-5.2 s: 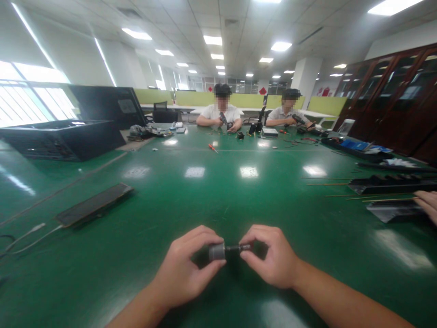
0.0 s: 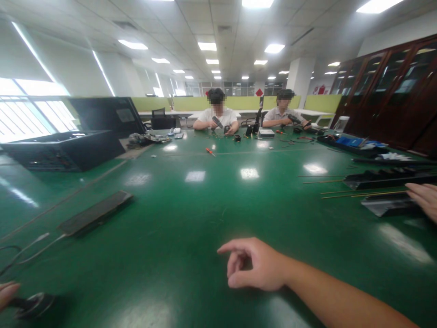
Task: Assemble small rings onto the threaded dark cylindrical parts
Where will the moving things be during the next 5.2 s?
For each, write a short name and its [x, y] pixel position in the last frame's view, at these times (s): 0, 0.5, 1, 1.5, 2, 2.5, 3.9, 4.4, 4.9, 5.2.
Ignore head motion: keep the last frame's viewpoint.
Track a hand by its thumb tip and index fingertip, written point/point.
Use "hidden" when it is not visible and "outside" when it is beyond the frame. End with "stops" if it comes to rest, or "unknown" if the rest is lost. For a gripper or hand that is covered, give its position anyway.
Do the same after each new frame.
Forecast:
dark threaded cylindrical part with grey collar: hidden hidden [136, 247] [228, 251] [226, 254] stops
right hand: [226, 293]/[215, 257] [226, 296]/[215, 258] [227, 275]/[219, 253] [244, 258]/[233, 241] [235, 261]/[229, 255] [235, 259]/[230, 255] stops

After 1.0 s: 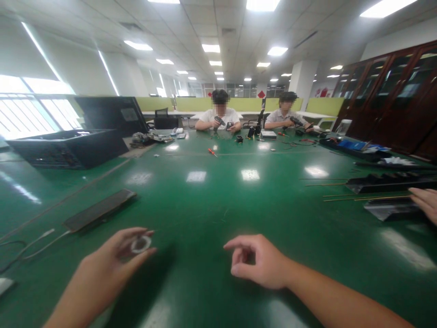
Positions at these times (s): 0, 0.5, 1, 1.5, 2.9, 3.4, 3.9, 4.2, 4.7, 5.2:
dark threaded cylindrical part with grey collar: [140, 244] [231, 250] [229, 253] [230, 255] [228, 254] stops
left hand: [157, 243]/[148, 233] [227, 255]/[236, 240] [228, 258]/[231, 251] [230, 259]/[232, 251] [227, 257]/[230, 249] stops
right hand: [230, 274]/[222, 253] [247, 258]/[235, 240] [237, 261]/[232, 254] [238, 259]/[233, 255] [237, 259]/[235, 257] [236, 258]/[235, 257] stops

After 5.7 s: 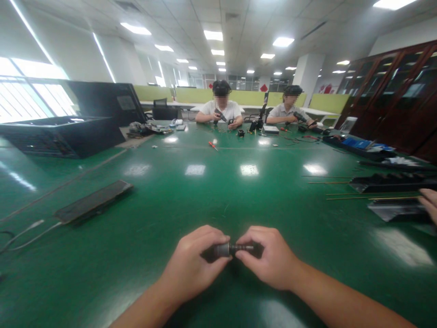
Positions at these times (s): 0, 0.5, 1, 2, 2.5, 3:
dark threaded cylindrical part with grey collar: [228, 249] [227, 248] [226, 245] [223, 244] stops
left hand: [226, 254]/[230, 245] [225, 252]/[228, 243] [224, 250]/[227, 242] [219, 249]/[224, 240] [220, 247]/[223, 238] [219, 246]/[224, 236]
right hand: [239, 254]/[239, 254] [240, 251]/[240, 251] [241, 249]/[241, 250] [242, 247]/[242, 248] stops

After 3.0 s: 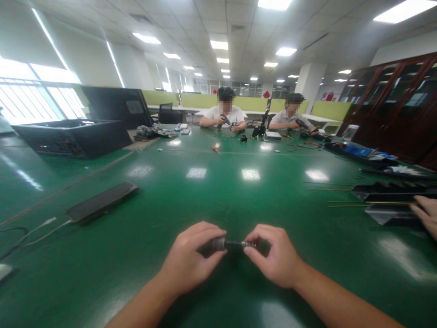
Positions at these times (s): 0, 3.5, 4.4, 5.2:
dark threaded cylindrical part with grey collar: hidden [130, 232] [231, 249] [235, 252]
left hand: [223, 248]/[227, 238] [157, 234]/[152, 223] [228, 255]/[232, 246] [232, 259]/[237, 249]
right hand: [247, 249]/[248, 250] [235, 289]/[228, 266] [242, 259]/[238, 247] [242, 258]/[239, 256]

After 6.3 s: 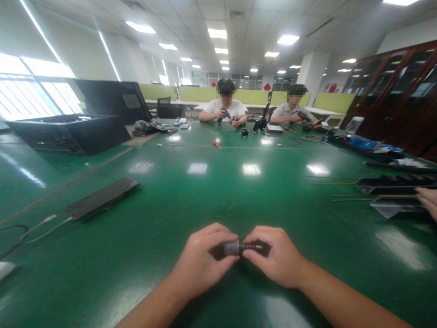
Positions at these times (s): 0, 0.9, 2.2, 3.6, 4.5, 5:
left hand: [235, 254]/[240, 243] [232, 252]/[239, 243] [231, 250]/[238, 241] stops

